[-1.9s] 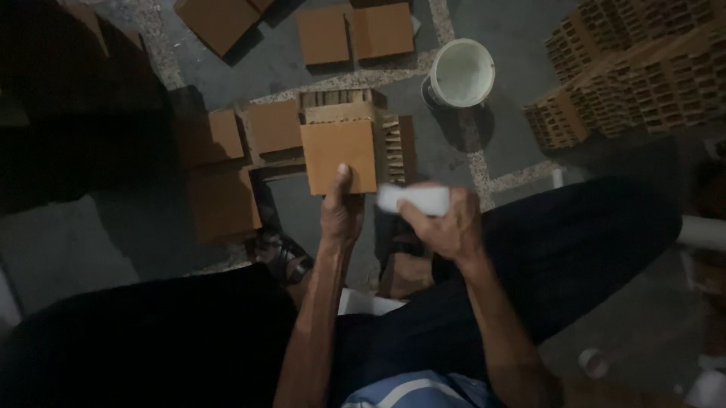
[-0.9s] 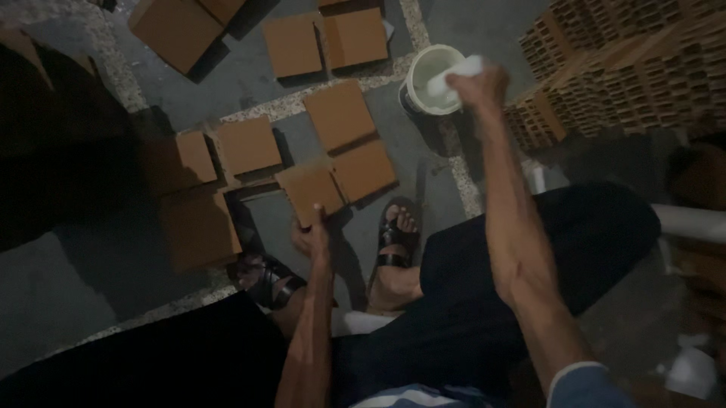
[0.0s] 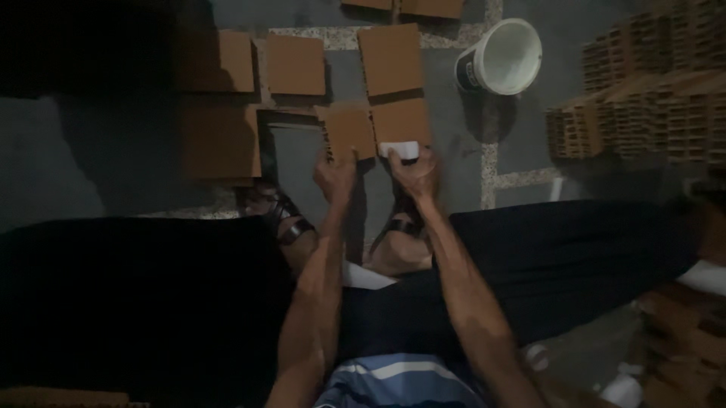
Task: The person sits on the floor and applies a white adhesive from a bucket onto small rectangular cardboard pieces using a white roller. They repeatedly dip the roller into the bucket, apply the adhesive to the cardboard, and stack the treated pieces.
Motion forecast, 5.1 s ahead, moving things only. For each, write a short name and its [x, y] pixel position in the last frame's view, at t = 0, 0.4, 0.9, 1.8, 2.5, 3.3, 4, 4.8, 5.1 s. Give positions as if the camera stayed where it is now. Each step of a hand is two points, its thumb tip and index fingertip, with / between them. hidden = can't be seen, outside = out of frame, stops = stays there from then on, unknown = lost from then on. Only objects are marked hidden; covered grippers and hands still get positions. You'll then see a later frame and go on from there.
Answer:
white foam roller: [399, 150] [395, 126] [391, 119] [516, 50] [510, 90] [395, 81] [395, 67] [520, 57] [554, 34]
three-block honeycomb cardboard piece: [379, 104] [378, 104] [376, 103] [385, 118] [387, 120] [384, 117] [383, 113] [393, 129] [397, 125]
left hand: [351, 145]/[332, 143] [355, 148]/[338, 147] [354, 148]/[337, 147] [357, 161]/[341, 159] [356, 155]/[342, 155] [359, 154]/[345, 154] [359, 152]/[344, 151] [347, 134]/[339, 111] [353, 130]/[352, 97]
right hand: [392, 147]/[403, 140] [385, 125]/[390, 124] [382, 120]/[391, 116] [507, 53]/[524, 50] [509, 86]/[524, 85] [389, 79]/[397, 80] [386, 74]/[395, 78] [507, 62]/[525, 57] [542, 40]/[559, 44]

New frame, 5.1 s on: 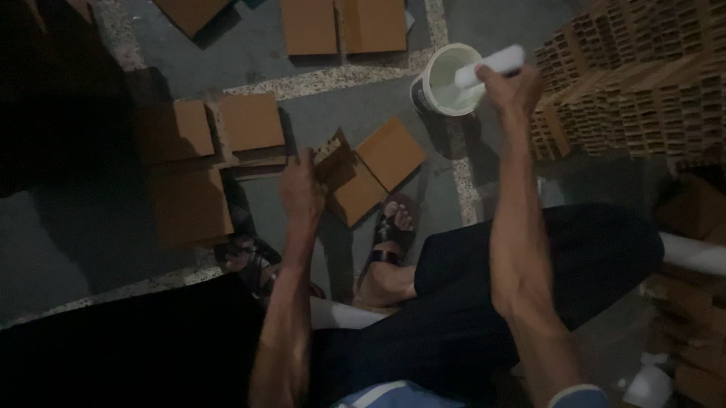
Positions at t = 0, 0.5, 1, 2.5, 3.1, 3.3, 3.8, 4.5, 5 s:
white foam roller: [490, 66] [430, 134] [394, 174] [380, 150] [389, 157] [394, 176] [420, 184] [407, 178] [387, 178]
three-block honeycomb cardboard piece: [357, 170] [361, 154] [359, 158] [353, 152] [357, 154] [358, 156] [357, 104] outside outside
left hand: [316, 180]/[309, 152] [316, 150]/[322, 125] [317, 148]/[321, 125] [317, 145]/[319, 124] [318, 149]/[322, 117] [317, 149]/[320, 118] [327, 106]/[309, 89] [392, 9]/outside [326, 84]/[321, 59]
right hand: [480, 73]/[497, 73] [424, 138]/[432, 134] [387, 174]/[393, 167] [369, 152]/[380, 148] [382, 159]/[391, 146] [384, 179]/[398, 178] [415, 191]/[426, 184] [398, 183]/[407, 176] [380, 185]/[391, 177]

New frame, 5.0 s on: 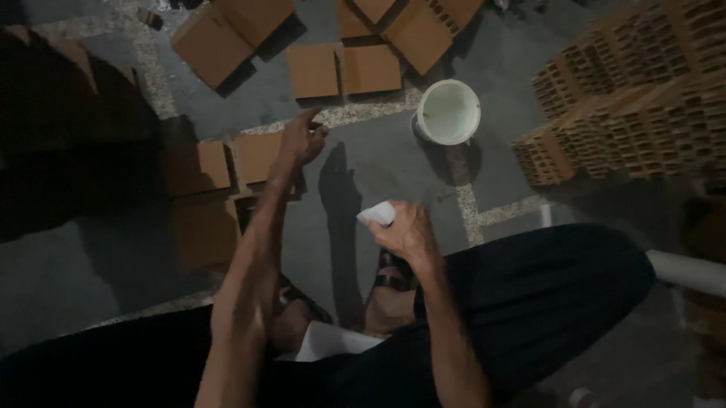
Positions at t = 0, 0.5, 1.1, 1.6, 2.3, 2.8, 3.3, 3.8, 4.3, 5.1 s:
white foam roller: [378, 213] [377, 215] [393, 199] [459, 110] [465, 119] [362, 194] [371, 212] [368, 212] [364, 195] [377, 227]
three-block honeycomb cardboard piece: [220, 187] [220, 187] [218, 193] [256, 166] [321, 192] [320, 195] [313, 188] [303, 181] [312, 184] [318, 184]
left hand: [324, 128]/[319, 106] [328, 123]/[322, 108] [219, 175]/[215, 146] [229, 172]/[232, 124] [297, 191]/[286, 182] [303, 195]/[295, 182] [293, 192]/[291, 184] [285, 186]/[286, 174] [292, 188]/[297, 178] [302, 189]/[297, 177]
right hand: [370, 220]/[383, 212] [370, 221]/[382, 212] [382, 204]/[400, 195] [452, 114]/[464, 107] [467, 115]/[469, 123] [359, 201]/[369, 194] [368, 215]/[379, 214] [364, 218]/[388, 216] [360, 200]/[369, 190] [377, 226]/[381, 221]

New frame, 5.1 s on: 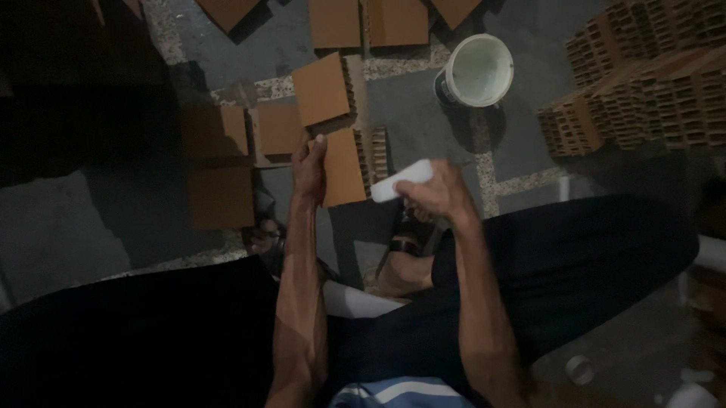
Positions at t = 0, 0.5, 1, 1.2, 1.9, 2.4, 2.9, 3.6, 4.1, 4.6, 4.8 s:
white foam roller: [402, 180] [403, 183] [418, 147] [403, 178] [397, 184] [501, 59] [507, 46] [403, 115] [394, 68] [413, 76] [410, 87]
three-block honeycomb cardboard piece: [340, 131] [335, 126] [340, 122] [334, 119] [338, 119] [335, 126] [325, 127] [334, 131] [346, 140] [354, 144] [352, 145]
left hand: [321, 138]/[314, 125] [312, 132]/[320, 131] [316, 129]/[321, 110] [314, 130]/[317, 110] [317, 128]/[323, 109] [317, 134]/[316, 116] [298, 124]/[307, 125] [307, 121]/[300, 100] [323, 124]/[314, 95] [333, 128]/[330, 107] [332, 128]/[330, 106]
right hand: [402, 179]/[406, 175] [400, 189]/[401, 188] [417, 152]/[417, 140] [399, 182]/[402, 170] [389, 188]/[392, 176] [493, 62]/[508, 54] [499, 55]/[514, 50] [400, 120]/[407, 114] [388, 75]/[411, 77] [409, 86]/[421, 85] [404, 99]/[420, 91]

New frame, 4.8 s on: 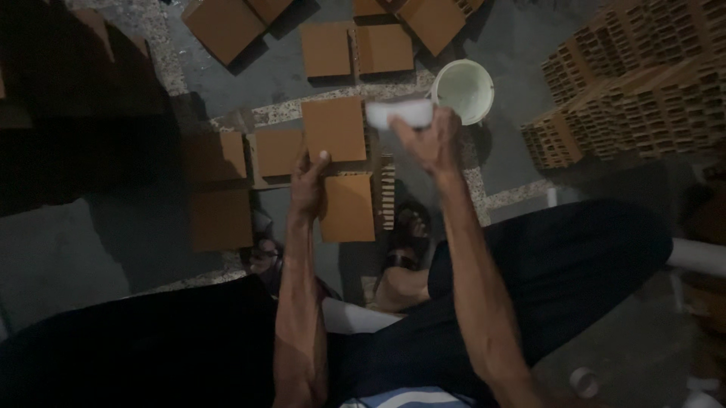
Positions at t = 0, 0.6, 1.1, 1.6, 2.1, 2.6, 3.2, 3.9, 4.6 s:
white foam roller: [399, 113] [404, 132] [413, 113] [421, 96] [413, 194] [468, 92] [496, 95] [401, 143] [403, 141]
three-block honeycomb cardboard piece: [347, 169] [348, 171] [352, 173] [354, 173] [345, 152] [331, 143] [363, 113] [354, 111] [353, 113]
left hand: [328, 154]/[325, 133] [330, 155]/[326, 131] [334, 156]/[330, 132] [335, 156]/[332, 130] [317, 139]/[322, 126] [284, 137]/[302, 122] [337, 146]/[346, 141] [345, 144]/[347, 128] [344, 143]/[347, 129]
right hand: [394, 125]/[408, 116] [401, 138]/[414, 129] [409, 118]/[423, 107] [418, 105]/[422, 104] [415, 197]/[426, 194] [461, 95]/[479, 87] [489, 96]/[498, 100] [397, 143]/[411, 135] [398, 138]/[414, 134]

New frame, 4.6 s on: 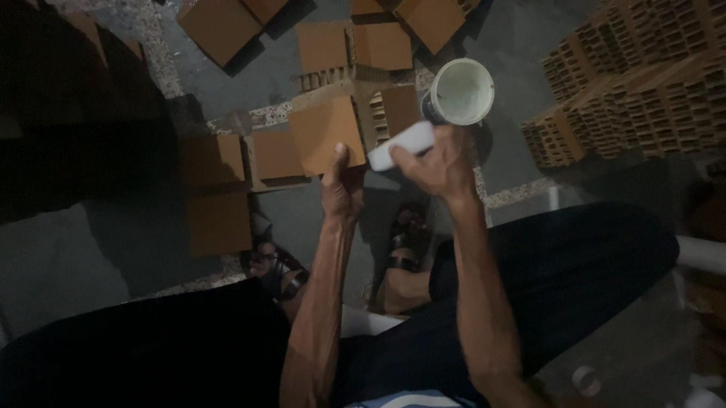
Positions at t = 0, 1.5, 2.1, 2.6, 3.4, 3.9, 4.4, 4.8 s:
white foam roller: [402, 146] [492, 77] [415, 138] [387, 150] [380, 145] [411, 133] [461, 96] [472, 95]
three-block honeycomb cardboard piece: [351, 117] [355, 159] [376, 159] [377, 164] [380, 163] [382, 157] [365, 148] [364, 148]
left hand: [342, 148]/[344, 133] [325, 196]/[311, 199] [350, 199]/[334, 194] [355, 202]/[339, 201] [357, 202]/[342, 200] [355, 200]/[339, 199] [337, 195]/[326, 197] [341, 191]/[330, 192]
right hand: [397, 143]/[413, 139] [481, 83]/[499, 81] [414, 137]/[421, 135] [383, 153]/[393, 144] [373, 149]/[386, 139] [411, 130]/[420, 125] [457, 98]/[472, 86] [475, 93]/[492, 90]

